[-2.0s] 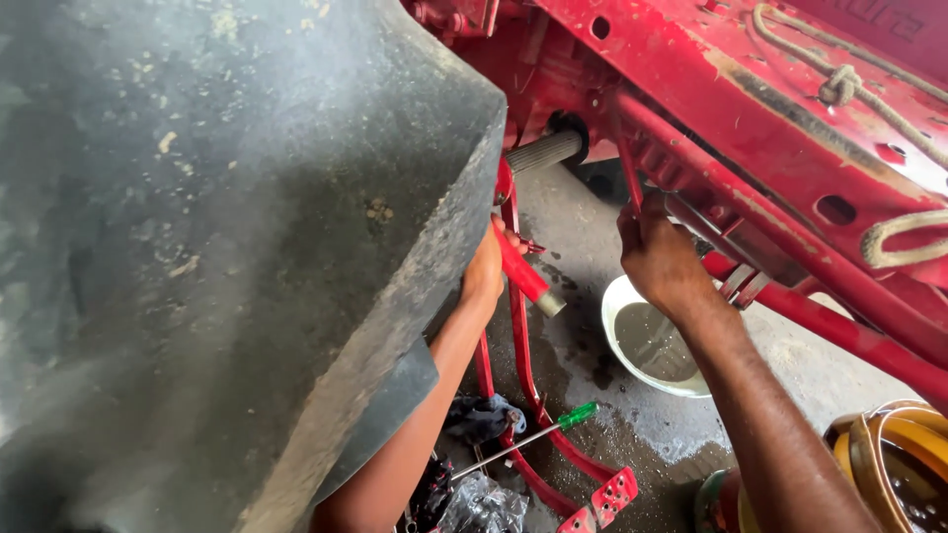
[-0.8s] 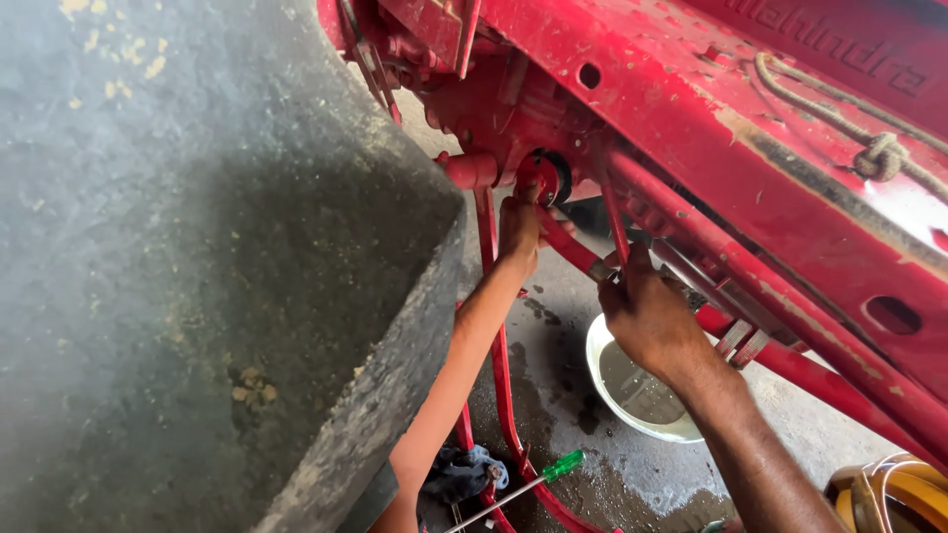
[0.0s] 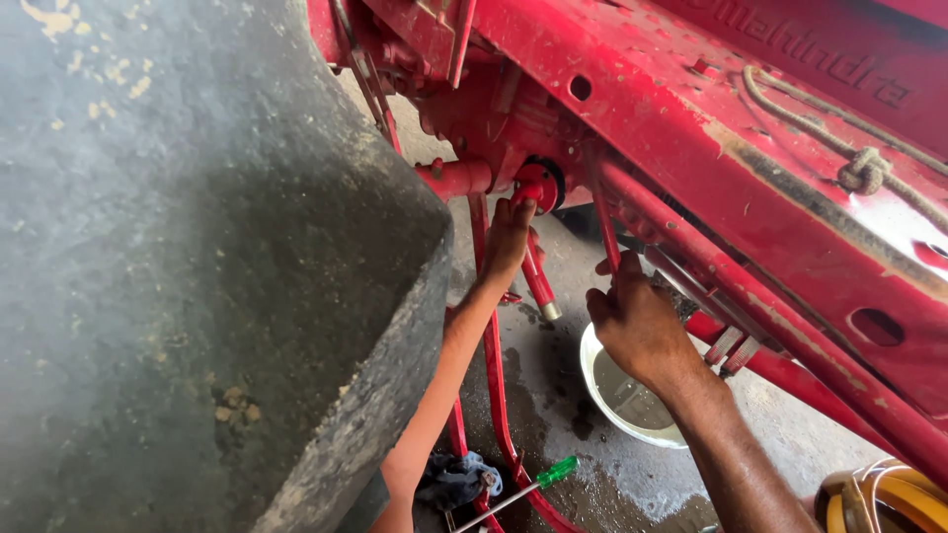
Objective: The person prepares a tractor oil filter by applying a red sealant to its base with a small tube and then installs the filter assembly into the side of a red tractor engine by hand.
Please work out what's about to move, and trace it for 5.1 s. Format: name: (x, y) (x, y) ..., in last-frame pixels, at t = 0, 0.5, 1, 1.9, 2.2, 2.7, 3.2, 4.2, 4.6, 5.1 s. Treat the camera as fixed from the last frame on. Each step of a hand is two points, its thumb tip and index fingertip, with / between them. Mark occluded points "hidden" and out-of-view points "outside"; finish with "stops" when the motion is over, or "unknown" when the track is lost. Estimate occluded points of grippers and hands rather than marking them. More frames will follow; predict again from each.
red bent pipe with mesh oil filter: (523, 240) (528, 229) (548, 235) (544, 233) (540, 227) (531, 228) (535, 221) (548, 192) hidden hidden
left hand: (530, 199)/(526, 212) (522, 188)/(529, 196) (541, 206)/(513, 201) (547, 212)/(545, 213) (547, 209)/(542, 213) (556, 227)/(547, 231) (564, 226)/(567, 229) (577, 210)/(582, 213) (539, 276)/(541, 277) outside/(425, 529)
right hand: (593, 294)/(610, 268) (588, 295)/(604, 275) (598, 296)/(628, 254) (606, 301)/(632, 268) (621, 297)/(637, 261) (617, 299)/(631, 271) (626, 293)/(646, 249) (603, 284)/(613, 256) (576, 401)/(551, 375) outside/(469, 527)

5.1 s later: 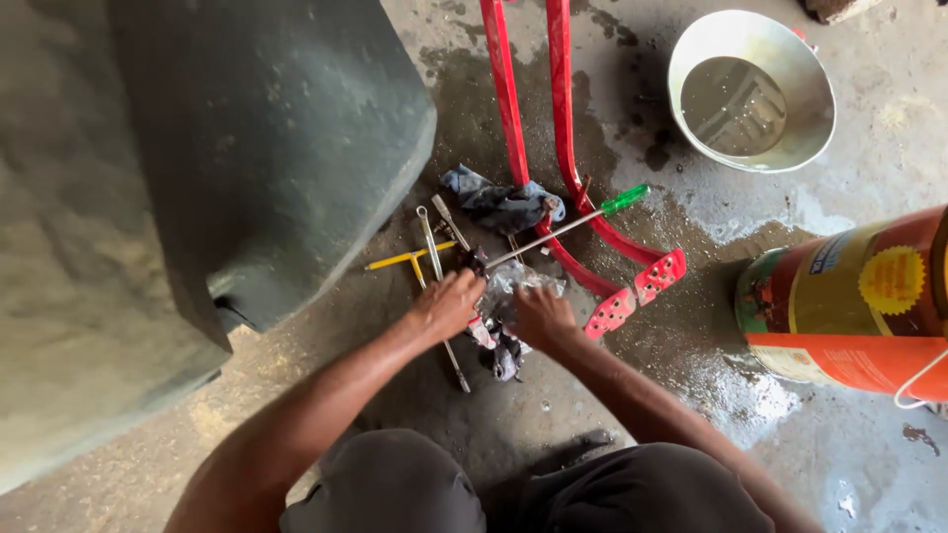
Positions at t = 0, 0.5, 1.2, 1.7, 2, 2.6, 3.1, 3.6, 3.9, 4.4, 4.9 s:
small red and white sealant tube: (480, 332) (487, 318) (490, 284) (485, 261) (480, 259) (492, 249) (507, 247) (504, 240) (501, 236) (509, 226) (509, 226)
left hand: (466, 300)/(481, 286) (476, 319)/(480, 310) (487, 283)/(493, 283) (484, 263)/(488, 269) (479, 262)/(484, 269) (493, 246)/(496, 256) (503, 244)/(504, 257) (501, 242)/(500, 254) (505, 238)/(499, 248) (507, 230)/(499, 233) (499, 226)/(492, 228)
right hand: (515, 321)/(523, 289) (534, 300)/(532, 292) (531, 267)/(528, 263) (550, 244)/(551, 238) (554, 244)/(541, 232) (527, 237)/(532, 230) (531, 245)/(530, 238) (535, 242)/(529, 229) (533, 237)/(539, 238) (538, 231)/(549, 245) (523, 210)/(537, 253)

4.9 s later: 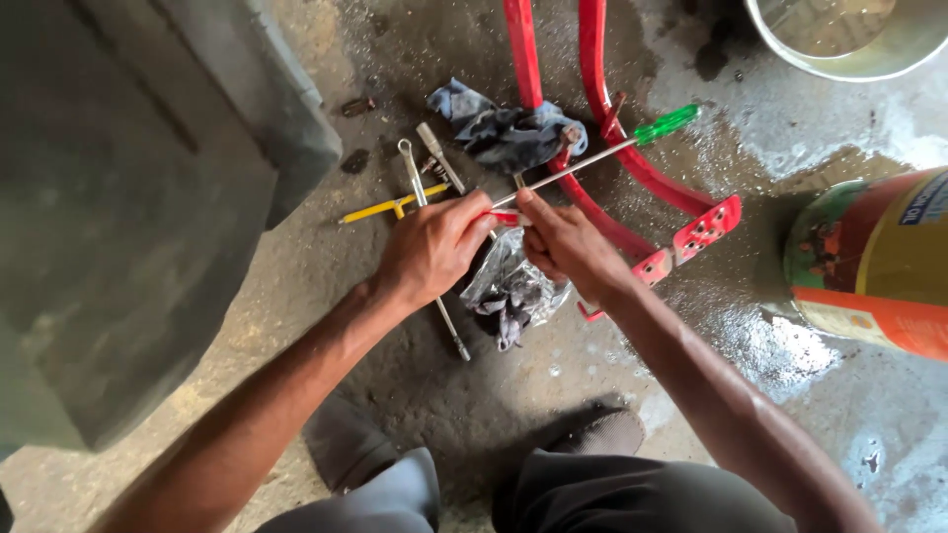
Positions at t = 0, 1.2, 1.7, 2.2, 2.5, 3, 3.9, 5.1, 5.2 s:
small red and white sealant tube: (504, 218) hidden hidden hidden (372, 262) stops
small white tube cap: (526, 219) hidden hidden hidden hidden hidden (375, 300) (375, 300) hidden
blue-grey rag: (507, 129) (459, 179) (420, 215) (436, 245) (474, 222) (533, 239) (451, 189) (550, 269) (542, 284)
crumpled clear plastic bag: (514, 289) (514, 289) (504, 406) (494, 417) (494, 417) (494, 417) (494, 417) hidden hidden
blue T-handle socket wrench: (449, 170) (449, 170) (449, 170) (490, 228) (496, 251) (556, 291) (631, 274) (626, 108) (672, 101)
long green-handled screwdriver: (598, 157) (598, 157) (598, 157) (598, 157) (598, 157) (613, 178) (613, 199) stops
left hand: (492, 214)/(483, 215) (441, 141)/(433, 139) (405, 171)/(400, 175) (430, 222)/(435, 204) (472, 234)/(469, 213) (497, 240)/(521, 219) (450, 180)/(437, 155) (565, 287)/(547, 263) (557, 283)/(540, 237)
right hand: (524, 192)/(539, 244) (520, 228)/(515, 205) (504, 340)/(499, 321) (516, 269)/(520, 259) (505, 279)/(520, 278) (574, 288)/(572, 285) (687, 286)/(658, 299) (620, 155)/(598, 157) (670, 148)/(639, 142)

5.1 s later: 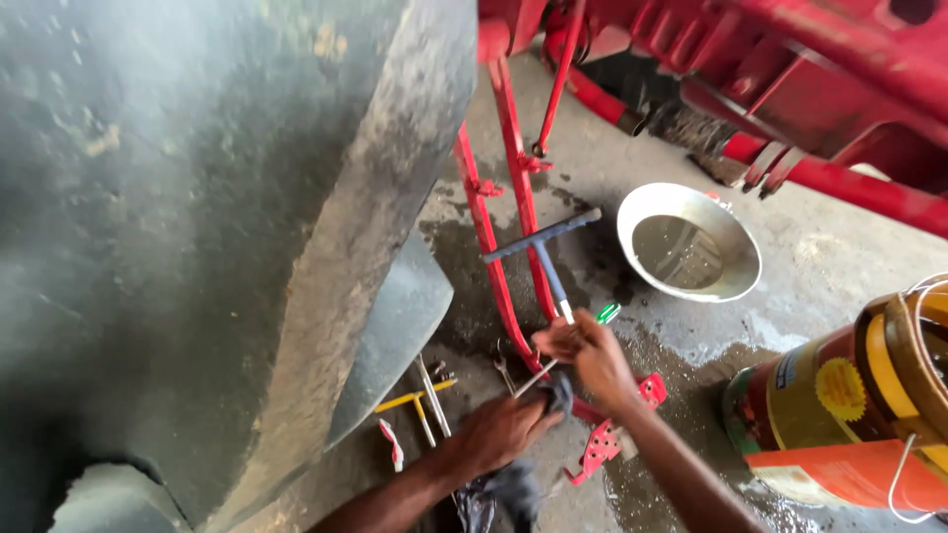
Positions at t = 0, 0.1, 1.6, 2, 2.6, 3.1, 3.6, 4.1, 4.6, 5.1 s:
red bent pipe with mesh oil filter: (578, 83) (578, 83) (575, 129) (575, 122) (581, 124) (570, 120) (581, 119) (589, 103) hidden hidden
red linkage rod with eye end: (560, 77) (560, 77) (560, 77) (560, 77) (560, 77) (560, 77) (560, 77) (560, 77) (581, 150) hidden
blue-grey rag: (539, 415) (535, 429) hidden hidden hidden hidden hidden hidden (493, 433) (493, 433)
blue T-handle socket wrench: (560, 296) (587, 289) (573, 182) (525, 215) (586, 122) (580, 118) (573, 114) (577, 179) (586, 325) (650, 291)
left hand: (553, 426)/(536, 410) (547, 424)/(526, 390) (623, 157)/(636, 171) (632, 146)/(645, 162) (627, 146)/(653, 157) (619, 145)/(645, 150) (625, 147)/(651, 152) (637, 135)/(646, 148) (589, 141)/(589, 145) (589, 276)/(599, 257)
right hand: (568, 324)/(554, 328) (600, 316)/(579, 315) (604, 287)/(608, 275) (553, 290)/(553, 281) (616, 247)/(614, 243) (599, 259)/(598, 249) (608, 232)/(610, 222) (600, 274)/(599, 276) (583, 365)/(576, 373) (606, 322)/(609, 311)

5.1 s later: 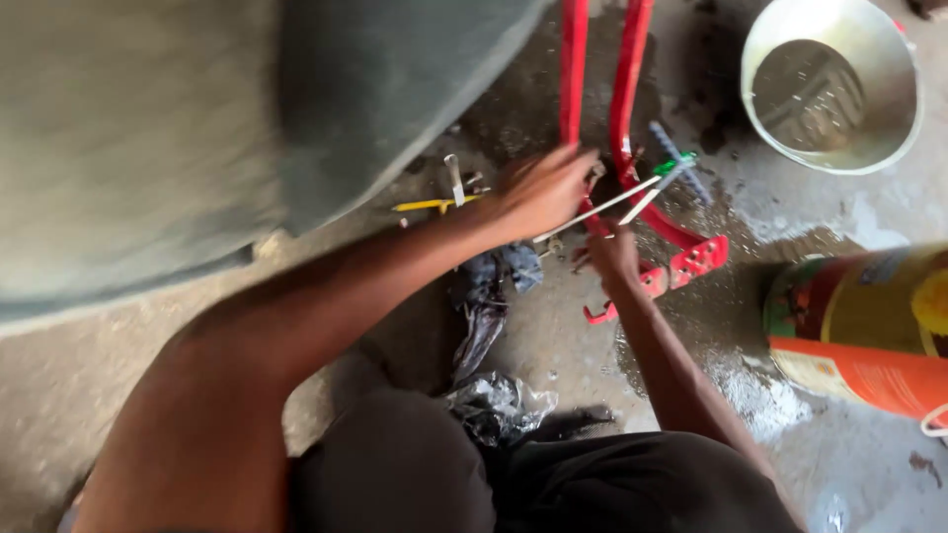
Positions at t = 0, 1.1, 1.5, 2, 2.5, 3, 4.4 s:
blue-grey rag: (501, 269) (449, 325) (472, 268) (526, 246) (517, 258) stops
dark patterned rag: (478, 333) (478, 333) (478, 333) (424, 350) (483, 333) (570, 250) (501, 210)
blue T-handle socket wrench: (644, 200) (518, 227) stops
left hand: (577, 181)/(591, 160) (458, 310)/(463, 316) (423, 319)/(421, 312) (418, 412)/(423, 409) (455, 283)/(465, 279) (499, 276)/(501, 289) (487, 237)/(498, 224)
right hand: (588, 239)/(592, 227) (482, 328)/(478, 304) (504, 261)/(492, 253) (562, 233)/(560, 206) (490, 312)/(478, 300) (586, 221)/(585, 214) (526, 203)/(509, 197)

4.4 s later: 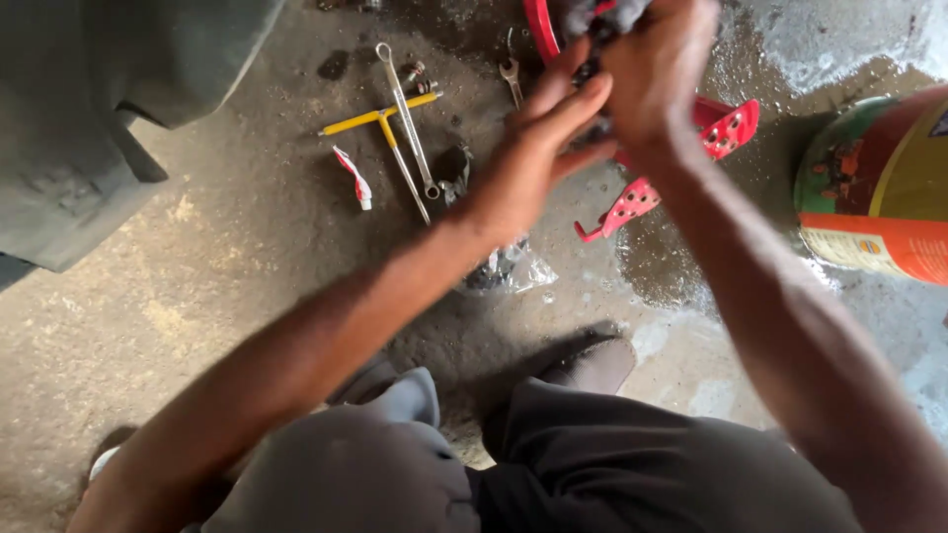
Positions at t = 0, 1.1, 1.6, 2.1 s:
dark patterned rag: (604, 37) (540, 278) stops
small metal bolt: hidden (518, 135) (546, 140) (586, 88)
left hand: (570, 84)/(589, 59) (505, 123)/(506, 123) (534, 132)/(539, 134) (528, 109)/(528, 108)
right hand: (641, 22)/(615, 11) (527, 148)/(524, 130) (549, 151)/(538, 137) (590, 97)/(558, 96)

